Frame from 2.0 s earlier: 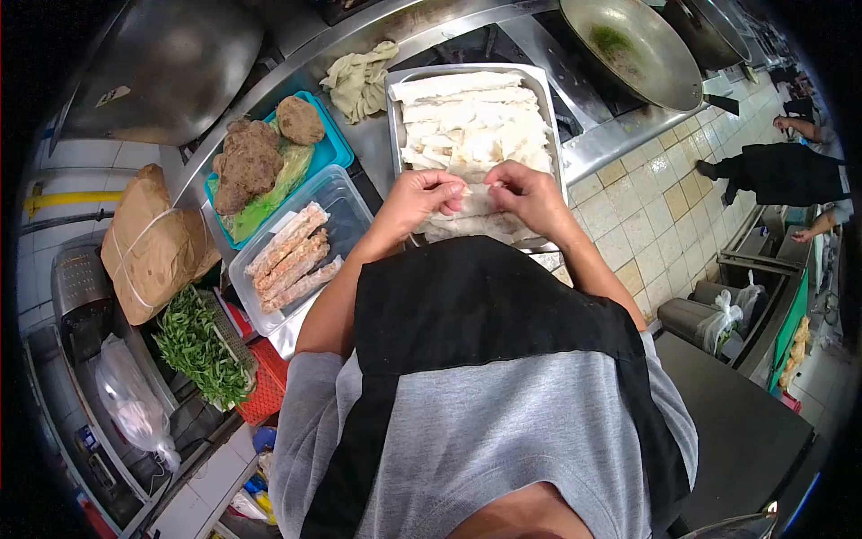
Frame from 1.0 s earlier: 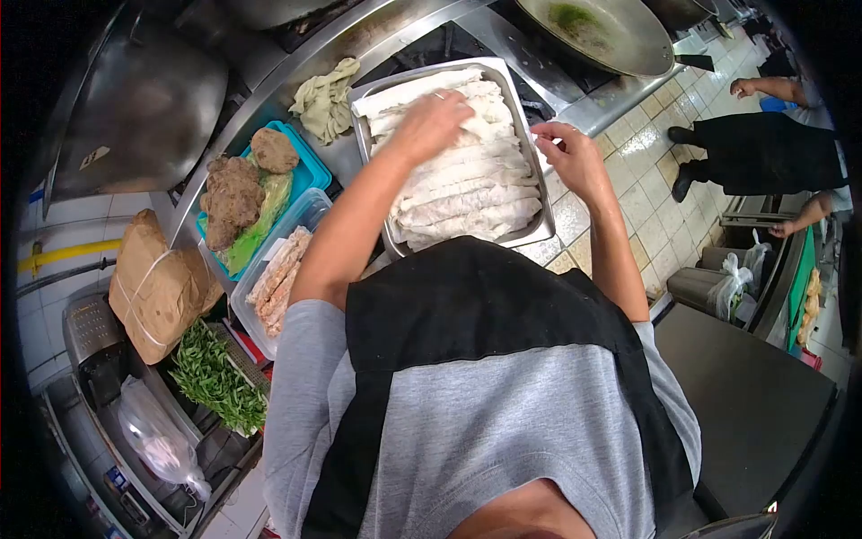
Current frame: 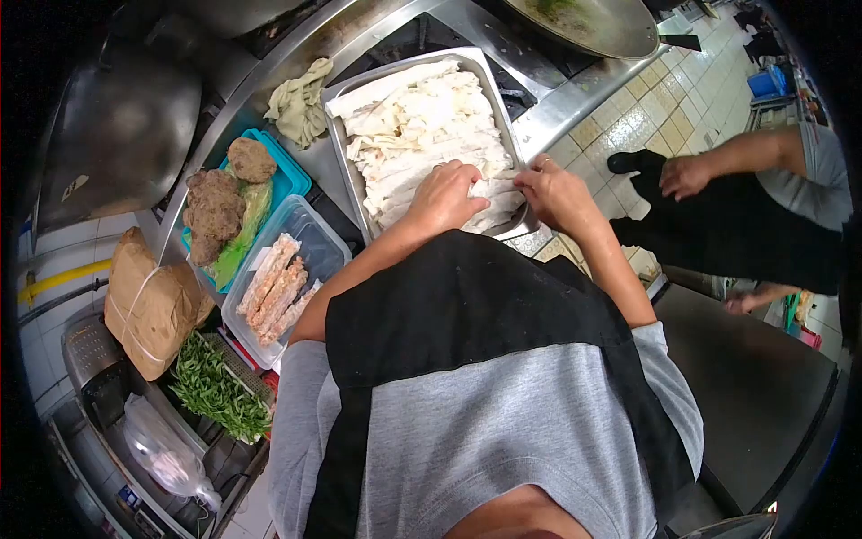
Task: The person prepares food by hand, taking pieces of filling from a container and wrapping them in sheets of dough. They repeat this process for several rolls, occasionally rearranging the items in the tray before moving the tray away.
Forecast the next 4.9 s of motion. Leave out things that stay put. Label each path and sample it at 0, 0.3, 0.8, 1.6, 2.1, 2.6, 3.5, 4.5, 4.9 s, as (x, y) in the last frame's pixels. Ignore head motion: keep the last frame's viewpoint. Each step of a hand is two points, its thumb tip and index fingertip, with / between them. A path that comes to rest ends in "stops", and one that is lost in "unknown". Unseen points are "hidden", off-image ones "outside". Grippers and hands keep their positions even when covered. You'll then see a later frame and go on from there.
orange-flecked filling roll: (465, 198) (469, 200) (468, 203) (468, 195) (464, 196) (464, 189) (453, 177) (436, 162) (439, 182)
thin white wrapper sheet: (485, 191) (489, 192) (489, 199) (485, 190) (486, 191) (485, 181) (461, 173) (439, 160) (441, 180)
left hand: (484, 204)/(475, 180) (486, 206)/(476, 178) (481, 207)/(478, 189) (475, 201)/(477, 181) (477, 202)/(473, 186) (475, 191)/(473, 175) (439, 192)/(440, 169) (407, 182)/(405, 161) (413, 206)/(414, 178)
right hand: (526, 191)/(523, 185) (522, 192)/(515, 178) (513, 199)/(512, 189) (505, 192)/(506, 176) (500, 197)/(509, 179) (495, 188)/(505, 171) (492, 171)/(497, 152) (481, 163)/(467, 141) (485, 184)/(470, 162)

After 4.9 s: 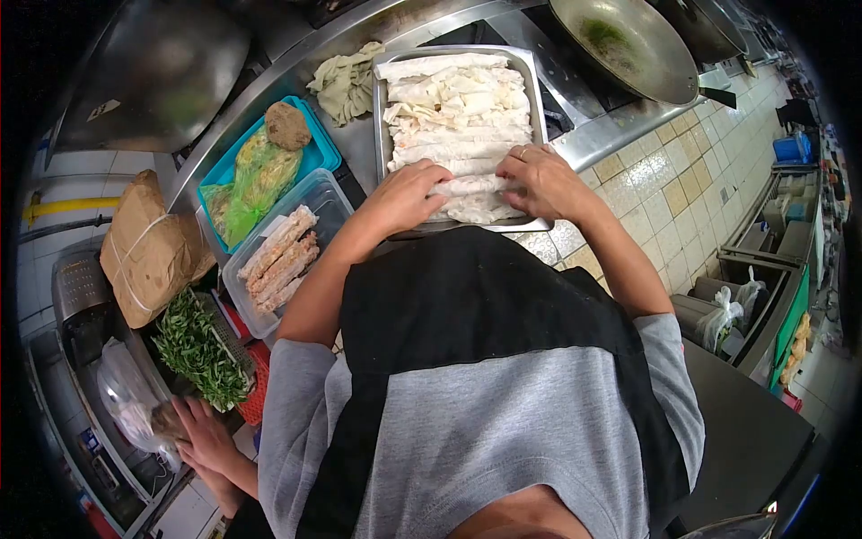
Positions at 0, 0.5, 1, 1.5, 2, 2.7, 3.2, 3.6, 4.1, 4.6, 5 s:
orange-flecked filling roll: (469, 185) (464, 204) (462, 203) (454, 166) (456, 156) (457, 158) (462, 164) (456, 175) (460, 181) stops
thin white wrapper sheet: (471, 183) (466, 192) (464, 191) (457, 163) (458, 151) (458, 152) (461, 156) (452, 164) (455, 147) (451, 158) (441, 158)
left hand: (441, 202)/(447, 175) (430, 218)/(441, 195) (422, 213)/(428, 195) (414, 181)/(420, 156) (424, 167)/(434, 148) (436, 184)/(444, 161) (439, 185)/(452, 165) (439, 196)/(447, 174) (440, 201)/(446, 183) (440, 200)/(450, 181) (434, 211)/(443, 187)
right hand: (514, 195)/(504, 170) (509, 212)/(501, 192) (510, 210)/(504, 194) (507, 165)/(500, 144) (508, 165)/(491, 144) (461, 142)/(469, 141) (461, 148)/(467, 149) (449, 163)/(462, 155) (449, 126)/(455, 121) (454, 174)/(460, 151) (449, 164)/(442, 146)

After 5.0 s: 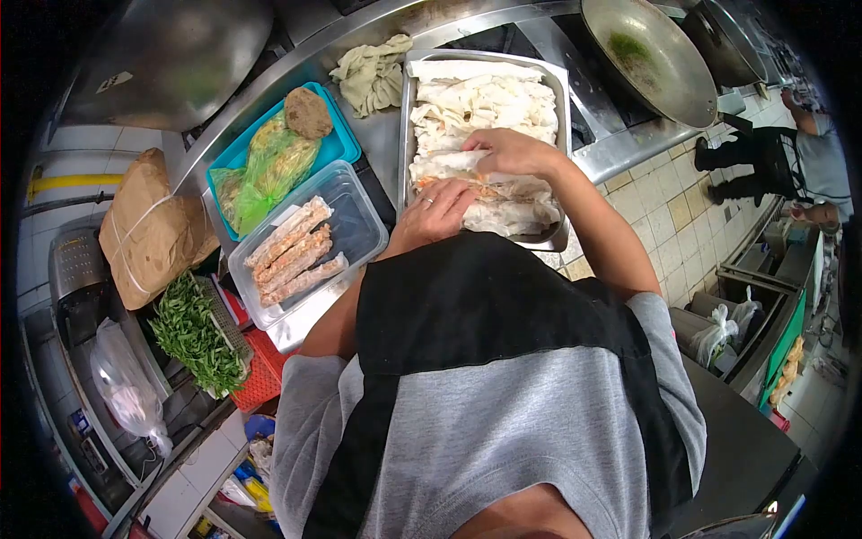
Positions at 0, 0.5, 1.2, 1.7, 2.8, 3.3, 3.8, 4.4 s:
thin white wrapper sheet: (467, 162) (461, 159) (451, 154) (465, 152) (484, 156) (490, 157) (481, 162) (529, 116)
left hand: (458, 215)/(470, 192) (459, 224)/(467, 203) (434, 196)/(425, 173) (458, 168)/(450, 148) stops
right hand: (476, 169)/(468, 149) (465, 165)/(463, 160) (453, 166)/(444, 152) (476, 149)/(468, 136) (469, 155)/(464, 131) (470, 135)/(463, 131) (486, 175)/(475, 163) (516, 113)/(505, 92)

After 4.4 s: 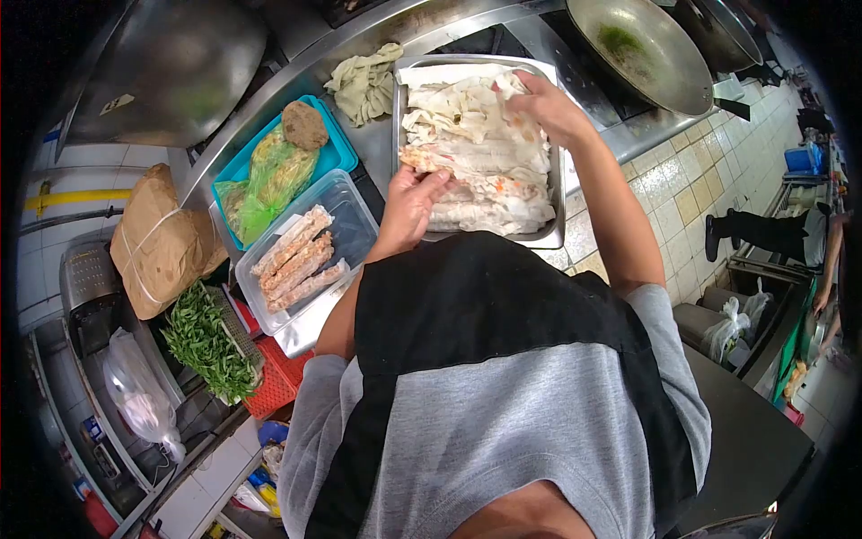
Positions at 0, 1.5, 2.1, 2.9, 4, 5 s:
orange-flecked filling roll: (469, 177) (469, 159) (466, 164) (465, 173) (461, 179) (459, 177)
thin white wrapper sheet: (516, 115) (521, 171) (526, 192) (513, 209) (500, 198) (510, 174)
left hand: (442, 172)/(439, 155) (507, 177)/(509, 159) (512, 198)/(513, 191) (502, 200)/(498, 212) (482, 219)/(477, 219) (482, 234)/(477, 229)
right hand: (502, 113)/(491, 93) (531, 167)/(516, 155) (522, 172)/(523, 168) (512, 194)/(511, 192) (520, 179)/(522, 176) (513, 123)/(515, 124)

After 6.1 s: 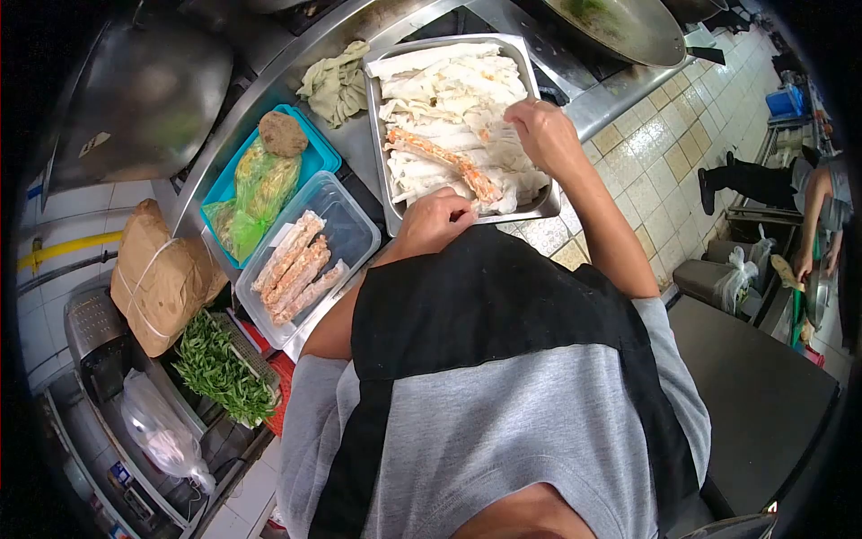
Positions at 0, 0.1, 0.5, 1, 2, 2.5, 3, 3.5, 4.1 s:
orange-flecked filling roll: (447, 158) (447, 157) (449, 157) (459, 162) (460, 138) (465, 135) (470, 127) (461, 131) (463, 125)
thin white wrapper sheet: (504, 159) (504, 164) (505, 193) (520, 179) (515, 155) hidden hidden hidden hidden
left hand: (474, 218)/(467, 214) (476, 221)/(473, 217) (480, 204)/(477, 194) (470, 184)/(481, 164) (505, 160)/(510, 143) (479, 159)/(488, 139) (471, 140)/(475, 123) (444, 141)/(449, 121) (497, 139)/(498, 128)
right hand: (514, 122)/(513, 116) (511, 150)/(509, 142) (522, 211)/(524, 200) (540, 129)/(537, 115) (532, 161)/(534, 151) (533, 107)/(528, 99) (499, 144)/(506, 133) (522, 104)/(528, 101) (516, 135)/(519, 128)

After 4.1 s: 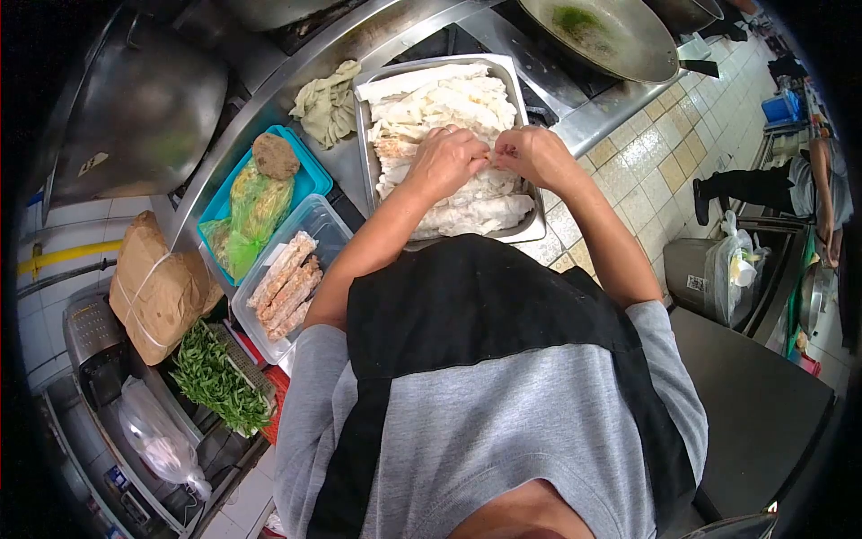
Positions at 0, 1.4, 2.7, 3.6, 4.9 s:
orange-flecked filling roll: (447, 154) (445, 158) (319, 295) (297, 304) (297, 304)
white wrapped roll: hidden hidden hidden (443, 231) (460, 217)
left hand: (483, 164)/(485, 152) (401, 166)/(413, 150) (293, 319)/(294, 315) (386, 248)/(393, 235) (441, 256)/(431, 215)
right hand: (501, 159)/(505, 152) (492, 166)/(489, 156) (340, 276)/(336, 282) (469, 160)/(456, 153) (502, 248)/(493, 202)

